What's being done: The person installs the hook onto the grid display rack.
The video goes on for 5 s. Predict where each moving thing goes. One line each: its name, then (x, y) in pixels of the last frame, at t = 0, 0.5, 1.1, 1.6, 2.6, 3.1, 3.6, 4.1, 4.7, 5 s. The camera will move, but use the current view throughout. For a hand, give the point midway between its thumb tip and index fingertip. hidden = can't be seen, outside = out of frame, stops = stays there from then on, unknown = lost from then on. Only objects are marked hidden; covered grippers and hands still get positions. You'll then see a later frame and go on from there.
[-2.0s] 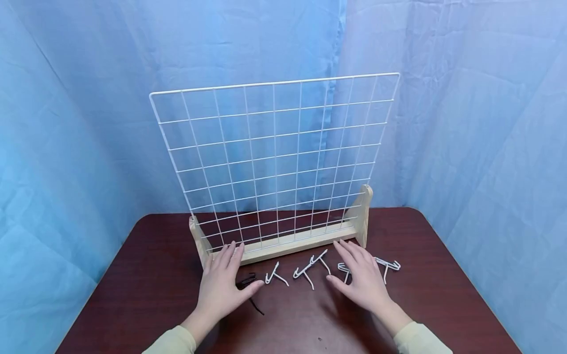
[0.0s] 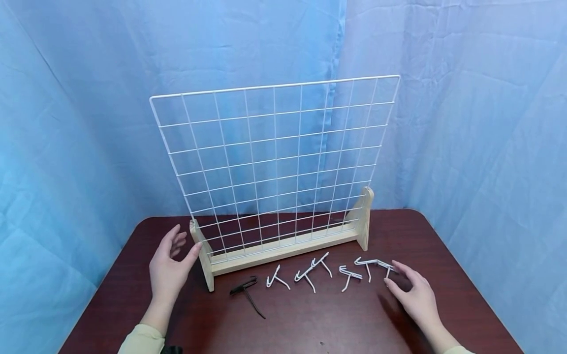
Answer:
right hand: (392, 269) (394, 275) (395, 277) (396, 276) (395, 278) (397, 279) (400, 278) (402, 276) (405, 274) (407, 273)

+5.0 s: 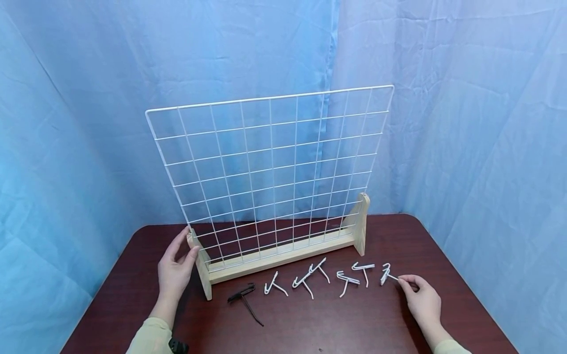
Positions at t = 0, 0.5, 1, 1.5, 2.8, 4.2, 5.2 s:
white metal hook: (387, 274) (390, 275) (390, 274) (387, 258) (363, 226) (349, 183) (344, 186)
right hand: (403, 277) (407, 274) (406, 269) (403, 255) (379, 224) (363, 185) (356, 189)

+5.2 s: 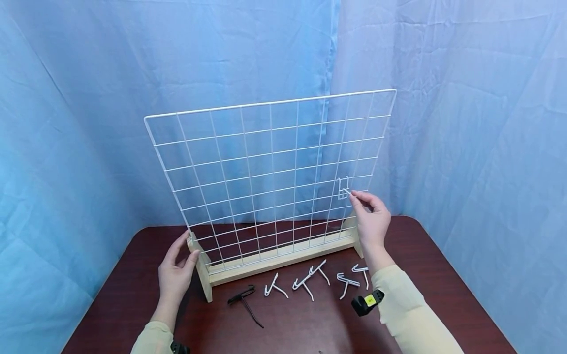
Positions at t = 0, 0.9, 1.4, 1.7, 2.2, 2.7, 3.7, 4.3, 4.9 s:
right hand: (356, 193) (360, 217) (366, 236) (368, 245) (373, 257) (374, 267) (371, 274) (374, 275) (375, 276)

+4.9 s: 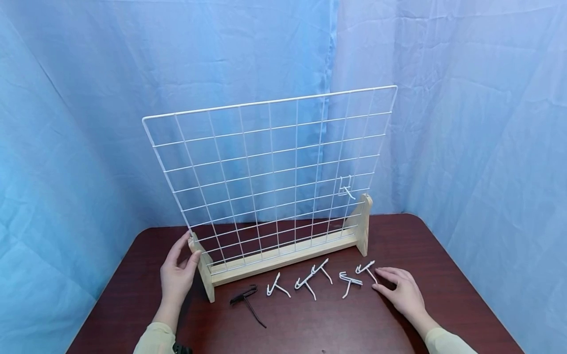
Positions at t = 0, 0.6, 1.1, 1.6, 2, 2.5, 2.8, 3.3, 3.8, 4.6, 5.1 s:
white metal hook: (367, 269) (366, 270) (366, 270) (366, 273) (366, 273) (367, 273) (369, 272) (369, 272) (369, 273) (367, 264) (355, 258)
right hand: (378, 275) (376, 277) (377, 278) (379, 277) (379, 276) (382, 272) (384, 270) (384, 269) (381, 269) (379, 259) (368, 255)

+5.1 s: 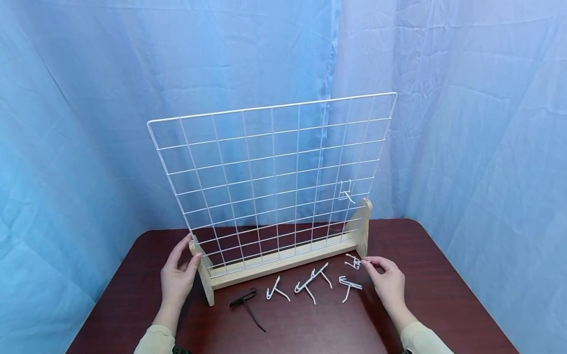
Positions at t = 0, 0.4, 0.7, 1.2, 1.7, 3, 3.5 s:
white metal hook: (354, 262) (351, 255) (348, 245) (341, 231) (333, 217) (330, 192) (329, 192)
right hand: (367, 259) (363, 252) (362, 243) (356, 231) (348, 218) (342, 196) (339, 195)

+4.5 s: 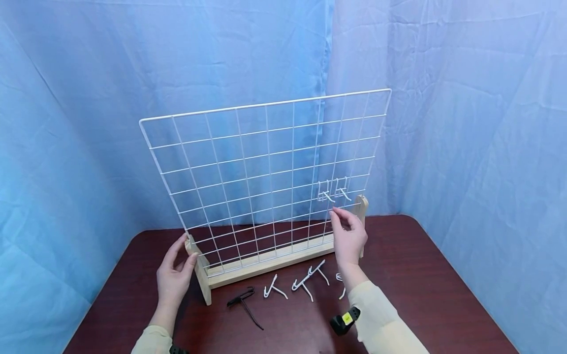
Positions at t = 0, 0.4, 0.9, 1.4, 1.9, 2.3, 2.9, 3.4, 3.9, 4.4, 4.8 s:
right hand: (337, 209) (341, 224) (347, 243) (354, 258) (356, 272) (355, 281) (353, 287) (354, 283) (358, 282) stops

